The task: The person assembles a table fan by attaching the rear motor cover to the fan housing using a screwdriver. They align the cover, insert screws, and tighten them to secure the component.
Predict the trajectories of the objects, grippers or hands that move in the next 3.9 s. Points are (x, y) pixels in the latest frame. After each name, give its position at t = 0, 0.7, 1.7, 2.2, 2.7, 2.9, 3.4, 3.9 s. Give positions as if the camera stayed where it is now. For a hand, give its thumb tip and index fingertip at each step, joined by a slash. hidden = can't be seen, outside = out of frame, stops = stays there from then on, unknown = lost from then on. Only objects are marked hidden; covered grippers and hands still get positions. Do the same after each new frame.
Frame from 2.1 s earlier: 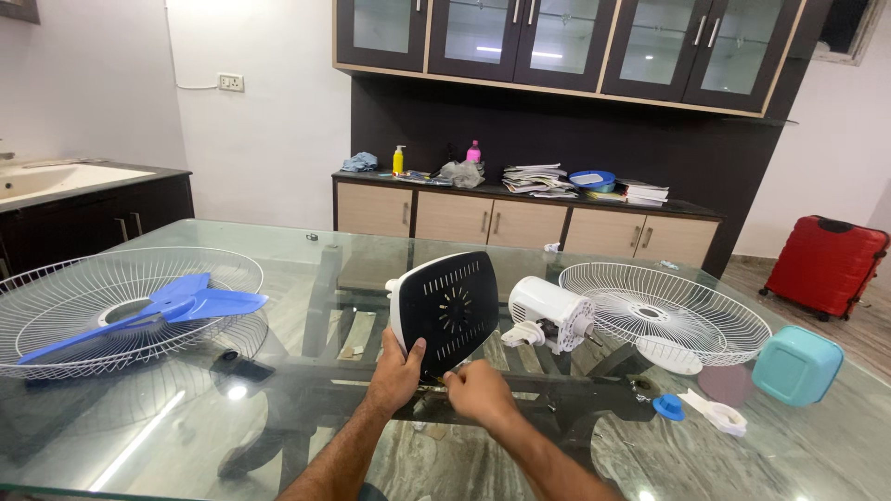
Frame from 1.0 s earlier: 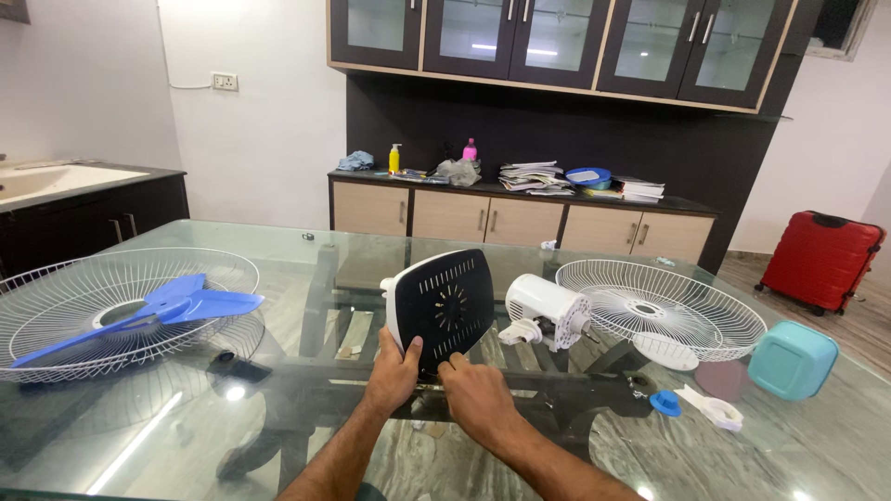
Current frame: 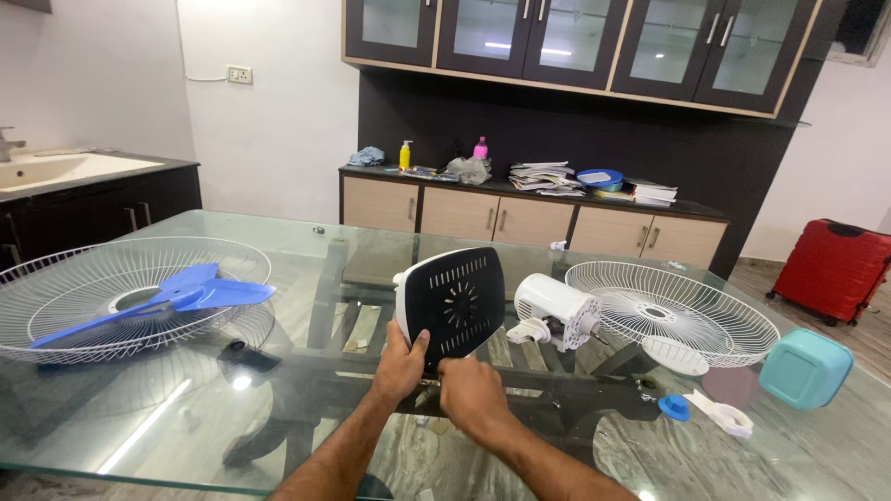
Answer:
yellow-handled screwdriver: (432, 381) (440, 384) (563, 378) (546, 357) (549, 360) (549, 360) (550, 356) (643, 375)
left hand: (423, 332)/(409, 325) (427, 334)/(412, 329) (388, 311)/(383, 303) (400, 400)/(395, 397) (504, 389)/(489, 371) (510, 445)/(500, 425) (509, 383)/(505, 376) (446, 326)/(398, 288)
right hand: (450, 377)/(446, 384) (450, 378)/(455, 385) (561, 385)/(565, 392) (532, 353)/(533, 361) (536, 355)/(538, 365) (535, 355)/(536, 367) (544, 353)/(549, 349) (650, 391)/(639, 384)

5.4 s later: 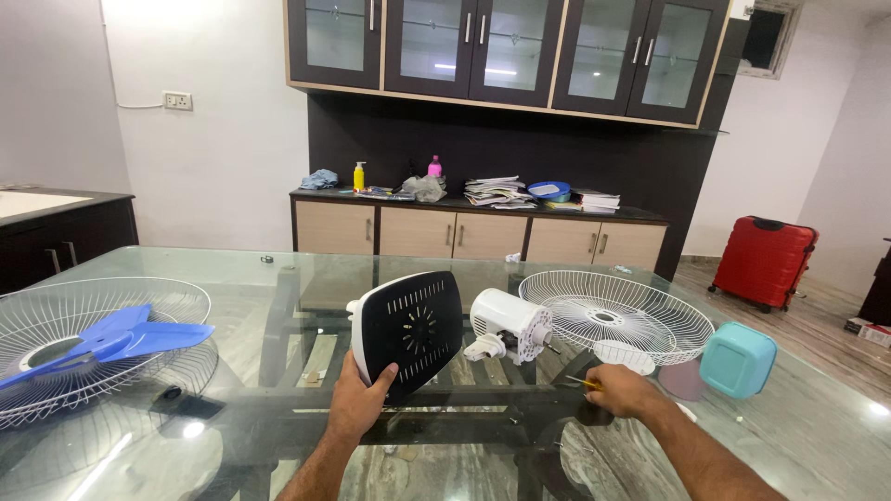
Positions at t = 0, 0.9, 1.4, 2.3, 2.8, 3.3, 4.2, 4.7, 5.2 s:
black and white fan base: (411, 331) (410, 332) (411, 337) (421, 353) (426, 350) (426, 349) (426, 341) (429, 332) (428, 332)
yellow-handled screwdriver: (589, 384) (599, 373) (584, 384) (419, 318) (395, 322) (388, 320) (388, 324) (383, 304) (398, 304)
left hand: (393, 367)/(371, 353) (393, 368)/(372, 354) (393, 371)/(366, 352) (398, 339)/(374, 306) (398, 341)/(377, 306) (398, 342)/(377, 306) (393, 337)/(378, 301) (396, 325)/(380, 291) (400, 326)/(380, 291)
right hand: (589, 398)/(591, 395) (597, 386)/(599, 386) (592, 399)/(599, 393) (406, 331)/(405, 328) (379, 331)/(382, 327) (378, 322)/(392, 333) (378, 322)/(385, 314) (380, 311)/(387, 306) (389, 307)/(397, 304)

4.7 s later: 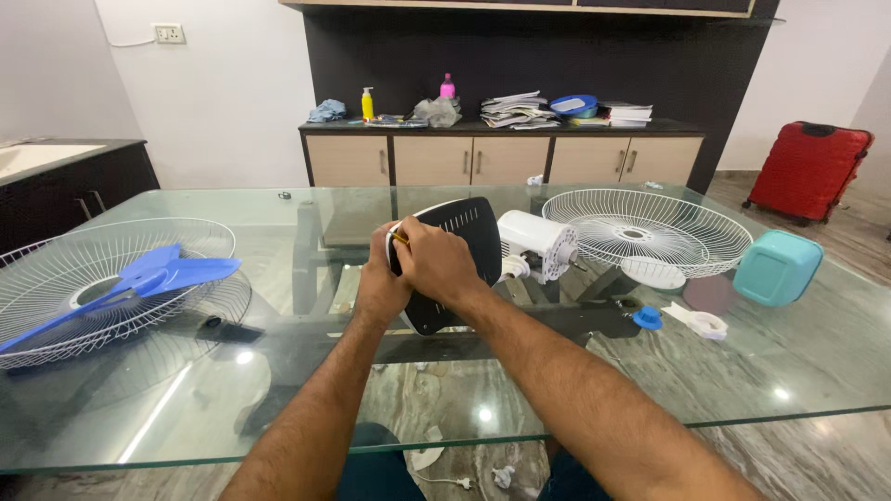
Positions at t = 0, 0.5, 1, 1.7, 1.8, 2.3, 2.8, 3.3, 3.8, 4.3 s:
yellow-handled screwdriver: (400, 235) (415, 234) (439, 256) (425, 255) (424, 256) (421, 252) (418, 243) stops
right hand: (397, 242)/(404, 238) (406, 237)/(414, 235) (441, 263)/(435, 250) (433, 264)/(429, 253) (434, 262)/(429, 252) (433, 260)/(429, 252) (430, 251)/(424, 235) (420, 246)/(426, 233) (422, 250)/(433, 239) (429, 251)/(432, 236)

